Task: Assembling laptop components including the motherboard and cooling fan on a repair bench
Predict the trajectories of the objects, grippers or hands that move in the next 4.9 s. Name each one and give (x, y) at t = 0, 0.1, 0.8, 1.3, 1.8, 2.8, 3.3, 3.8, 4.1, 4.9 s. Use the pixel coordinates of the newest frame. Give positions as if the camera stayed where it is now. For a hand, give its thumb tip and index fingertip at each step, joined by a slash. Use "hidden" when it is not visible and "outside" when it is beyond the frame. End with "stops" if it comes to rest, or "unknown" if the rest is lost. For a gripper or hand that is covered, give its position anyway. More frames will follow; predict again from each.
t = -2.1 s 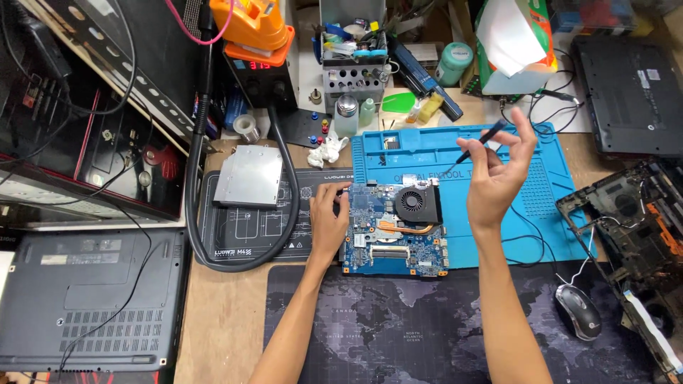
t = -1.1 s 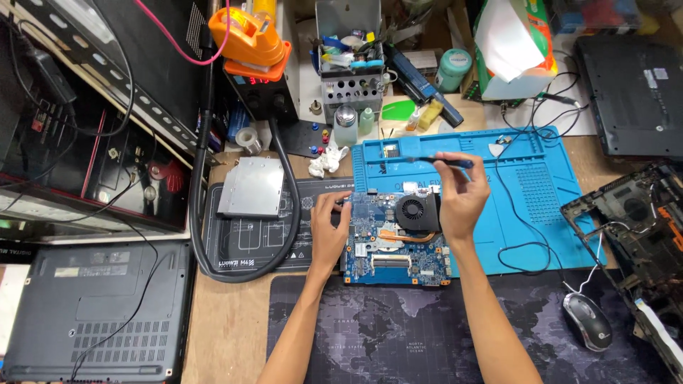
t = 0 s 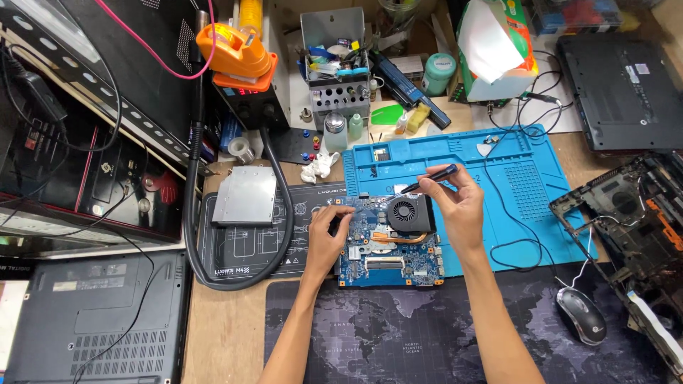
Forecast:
dark blue precision screwdriver: (426, 179) (427, 179) (421, 183) (414, 185) (395, 191) (403, 192) stops
left hand: (352, 216)/(355, 213) (350, 215)/(355, 213) (358, 218)/(361, 218) (357, 218)/(361, 219) (361, 221)/(361, 219) (365, 223)/(366, 215) (366, 224)/(368, 217) (373, 230)/(376, 223) stops
right hand: (423, 180)/(427, 171) (426, 179)/(430, 169) (418, 183)/(421, 173) (407, 188)/(409, 179) (393, 197)/(412, 166) (409, 191)/(421, 170) (407, 191)/(419, 171) (405, 193)/(417, 173) (408, 192)/(418, 173) (403, 196)/(413, 176)

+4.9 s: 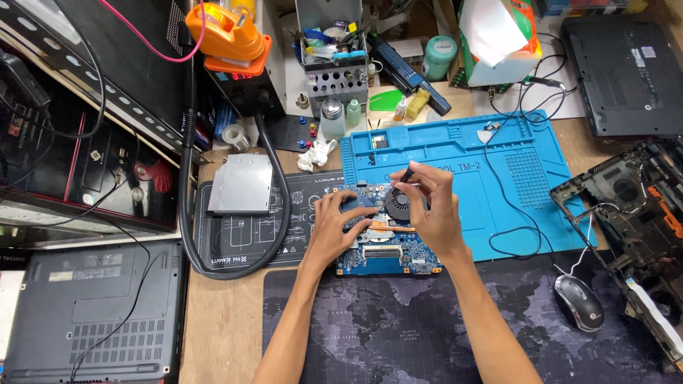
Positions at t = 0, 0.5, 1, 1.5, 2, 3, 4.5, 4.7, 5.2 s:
dark blue precision screwdriver: (400, 181) (396, 190) (393, 186) (389, 193) (388, 191) (384, 193) (392, 205) (383, 215) (377, 215)
left hand: (370, 220)/(374, 212) (371, 220)/(376, 212) (370, 220)/(375, 211) (370, 220)/(376, 212) (370, 220)/(375, 212) (370, 220)/(375, 212) (362, 222)/(368, 217) (362, 227)/(365, 226) (368, 238)/(366, 234)
right hand: (402, 184)/(412, 164) (390, 195)/(407, 180) (393, 184)/(396, 175) (385, 193)/(399, 186) (384, 189)/(392, 179) (386, 191)/(388, 183) (393, 211)/(408, 195) (387, 221)/(399, 205) (379, 219)/(384, 202)

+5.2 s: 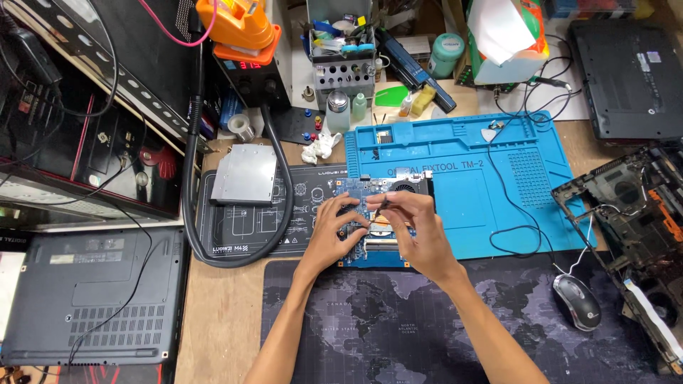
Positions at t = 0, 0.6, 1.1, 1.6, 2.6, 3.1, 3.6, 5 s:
dark blue precision screwdriver: (380, 207) (378, 209) (374, 212) (358, 218) (372, 210) (375, 214) (373, 214) (430, 213)
left hand: (369, 232)/(368, 228) (370, 233)/(368, 230) (371, 233)/(367, 229) (366, 234)/(366, 227) (353, 232)/(367, 223) (361, 231)/(367, 227) (369, 232)/(366, 228) (386, 231)/(383, 227)
right hand: (382, 212)/(387, 195) (377, 212)/(380, 203) (372, 218)/(381, 210) (358, 225)/(354, 219) (377, 211)/(378, 203) (373, 218)/(380, 207) (371, 221)/(372, 212) (433, 218)/(454, 201)

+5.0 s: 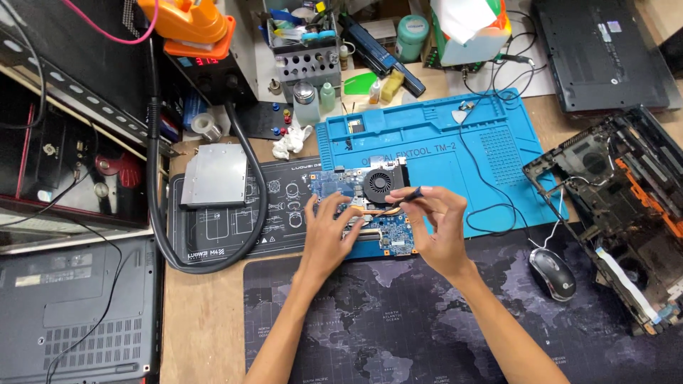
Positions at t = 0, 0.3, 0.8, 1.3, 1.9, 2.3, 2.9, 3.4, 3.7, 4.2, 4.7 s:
dark blue precision screwdriver: (401, 201) (398, 198) (384, 199) (389, 203) (388, 201) (387, 199) (382, 203) (387, 208) (385, 206) (377, 209) (384, 208)
right hand: (405, 205)/(424, 186) (401, 204)/(415, 186) (378, 207)/(388, 187) (391, 206)/(397, 200) (391, 204)/(395, 196) (391, 201)/(398, 191) (382, 206)/(389, 197) (385, 212)/(394, 203) (387, 208)/(399, 201) (372, 216)/(379, 207) (379, 213)/(396, 204)

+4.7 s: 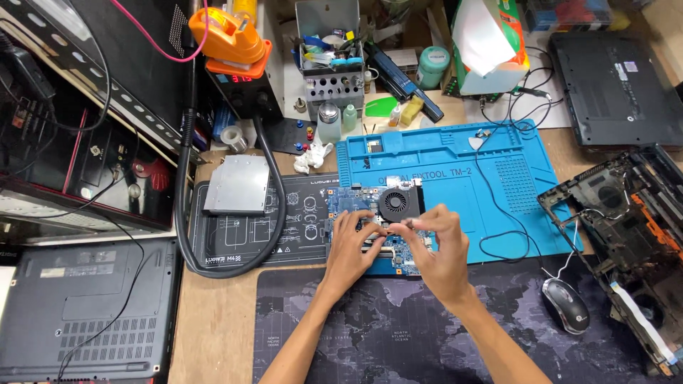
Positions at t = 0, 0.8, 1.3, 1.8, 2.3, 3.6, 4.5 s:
dark blue precision screwdriver: (401, 224) (402, 221) (400, 222) (419, 218) (402, 221) stops
left hand: (384, 238)/(383, 236) (384, 238)/(382, 237) (383, 240)/(382, 236) (383, 238)/(382, 237) (381, 238)/(383, 235) (336, 217)/(346, 212) (340, 216)/(340, 207)
right hand: (396, 229)/(414, 221) (401, 228)/(414, 219) (402, 230)/(408, 222) (420, 222)/(440, 213) (400, 224)/(414, 214) (409, 227)/(426, 220) (408, 226)/(420, 218)

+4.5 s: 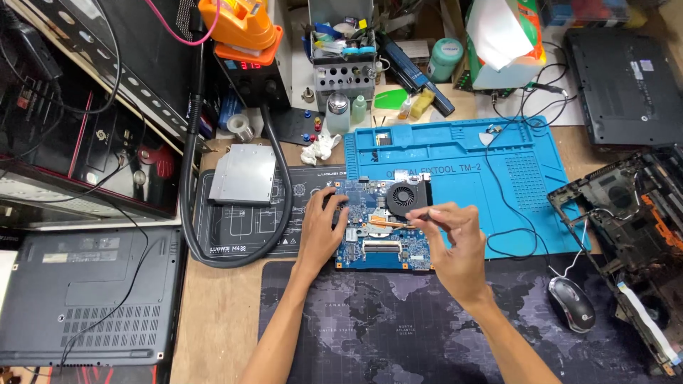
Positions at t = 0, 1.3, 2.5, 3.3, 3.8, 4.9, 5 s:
dark blue precision screwdriver: (418, 219) (410, 219) (408, 221) (411, 219) (415, 217) (385, 215) (384, 216)
right hand: (419, 221)/(432, 214) (412, 221)/(425, 212) (408, 226)/(419, 219) (408, 224)/(425, 216) (412, 221)/(431, 214) (389, 217)/(405, 204) (391, 217)/(407, 204)

